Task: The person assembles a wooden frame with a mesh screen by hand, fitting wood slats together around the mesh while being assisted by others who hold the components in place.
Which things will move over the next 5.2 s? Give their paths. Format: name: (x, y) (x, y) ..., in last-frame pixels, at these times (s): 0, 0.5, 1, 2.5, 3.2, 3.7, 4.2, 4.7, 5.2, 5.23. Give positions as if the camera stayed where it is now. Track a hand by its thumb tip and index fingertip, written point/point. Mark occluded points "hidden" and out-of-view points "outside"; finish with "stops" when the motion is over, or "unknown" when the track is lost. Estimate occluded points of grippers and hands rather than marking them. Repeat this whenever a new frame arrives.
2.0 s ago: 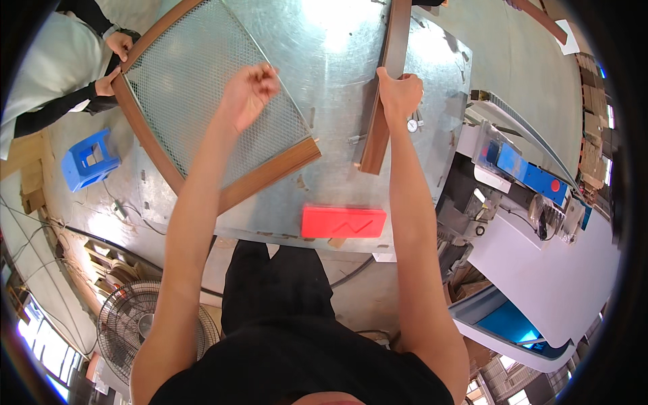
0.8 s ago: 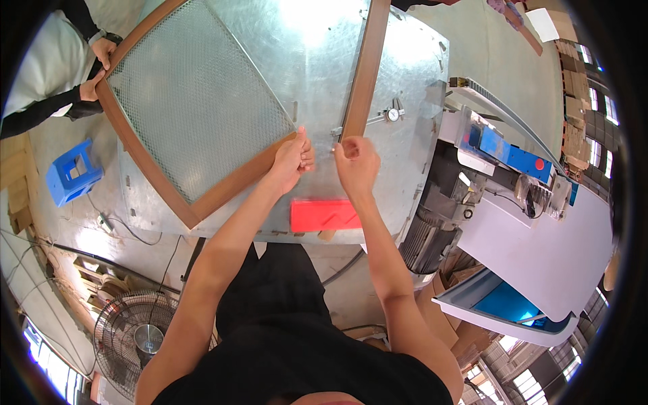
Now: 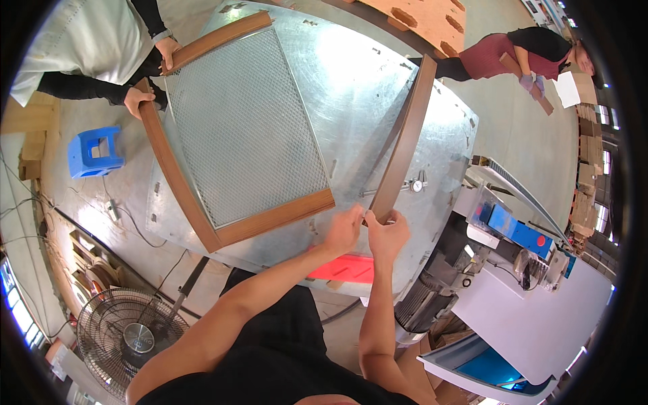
short brown wooden slat: (215, 39) (215, 39) (215, 39) (273, 51) (375, 220) (396, 259) (402, 250) (405, 204) (384, 134) (460, 80)
left hand: (360, 207)/(356, 212) (276, 164)/(271, 191) (228, 145)/(233, 163) (261, 65)/(263, 60) (317, 149)/(308, 160) (316, 165)/(303, 179) (303, 156)/(298, 181) (269, 135)/(263, 153) (240, 162)/(242, 186) (238, 164)/(242, 189)
right hand: (375, 212)/(388, 213) (432, 158)/(434, 146) (307, 39)/(300, 29) (354, 114)/(354, 111) (400, 200)/(401, 201) (402, 220)/(402, 221) (395, 213)/(398, 215) (413, 194)/(415, 193) (382, 148)/(381, 147) (358, 155)/(357, 154)

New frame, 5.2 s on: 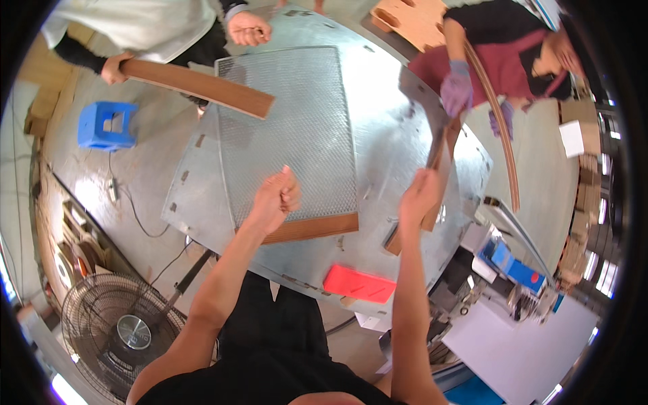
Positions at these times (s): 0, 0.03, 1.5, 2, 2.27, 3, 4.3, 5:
short brown wooden slat: (442, 167) (518, 139) (518, 139) (518, 139) (518, 139) (518, 139) (518, 139) hidden
short brown wooden slat: (302, 229) (302, 229) (426, 201) (444, 160) (452, 167) (483, 213) (477, 213) (550, 199)
long brown wooden slat: (496, 111) (496, 111) (496, 111) (496, 111) (496, 111) (496, 111) (496, 111) (491, 221)
left hand: (288, 166)/(286, 191) (286, 167)/(285, 193) (248, 180)/(246, 203) (254, 179)/(254, 200) (250, 181)/(250, 203) (244, 186)/(246, 208) (237, 224)/(235, 244) (250, 238)/(246, 257)
right hand: (418, 177)/(417, 176) (399, 181)/(397, 179) (418, 208)/(430, 195) (430, 155)/(451, 161) (434, 170)/(450, 174) (457, 200)/(449, 203) (434, 188)/(439, 189) (473, 206)/(469, 208)

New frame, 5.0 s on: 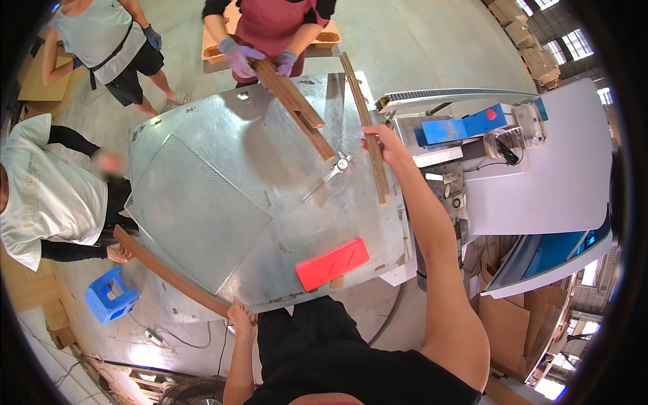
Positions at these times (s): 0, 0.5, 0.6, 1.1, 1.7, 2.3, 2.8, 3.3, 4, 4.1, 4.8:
long brown wooden slat: (167, 273) (167, 273) (167, 273) (167, 273) (167, 273) (167, 273) (167, 273) (182, 147) (303, 59) (329, 58) (333, 33)
long brown wooden slat: (369, 129) (372, 113) (372, 114) (370, 115) (375, 108) (362, 111) (373, 122) (365, 119) (355, 102) stops
left hand: (233, 295)/(240, 309) (229, 298)/(237, 312) (229, 298)/(237, 312) (231, 293)/(242, 301) (223, 296)/(233, 305) (228, 302)/(235, 313) (171, 253)/(189, 264) (160, 140)/(169, 149) (271, 25)/(284, 38) (297, 22)/(308, 37) (310, 130)/(311, 143)
right hand: (364, 127)/(366, 130) (366, 112)/(369, 114) (365, 114)/(368, 116) (366, 116)/(369, 118) (367, 109)/(369, 110) (364, 112)/(366, 112) (375, 136)/(382, 130) (368, 140)/(380, 129) (403, 97)/(390, 94) (427, 83)/(407, 84) (395, 76)/(396, 73)

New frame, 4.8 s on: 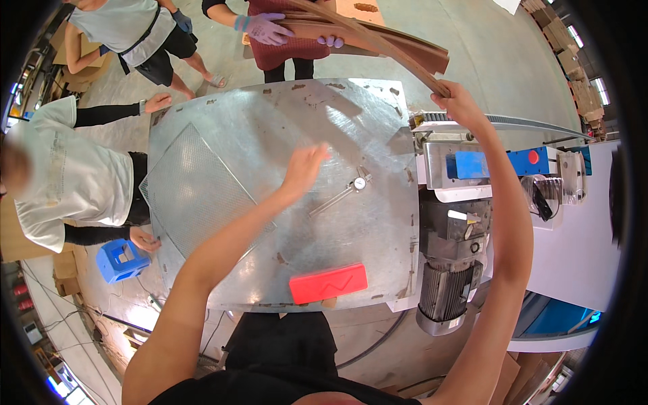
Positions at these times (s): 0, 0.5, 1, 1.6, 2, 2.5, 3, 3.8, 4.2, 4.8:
long brown wooden slat: (370, 37) (375, 22) (343, 18) (343, 18) (343, 18) hidden hidden hidden hidden hidden
left hand: (327, 146)/(328, 158) (285, 243)/(286, 249) (268, 244)/(271, 246) (267, 251)/(264, 238) (269, 250)/(268, 239) (241, 255)/(245, 268) (252, 274)/(251, 282) (227, 268)/(231, 270) (264, 297)/(259, 306) (238, 325)/(236, 326)
right hand: (433, 96)/(436, 93) (431, 48)/(432, 42) (378, 98)/(381, 68) (377, 60)/(385, 31) (306, 38)/(306, 30) (299, 280)/(304, 278) (321, 303)/(326, 301) (323, 323)/(327, 316) (381, 310)/(382, 308) (355, 281)/(356, 276)

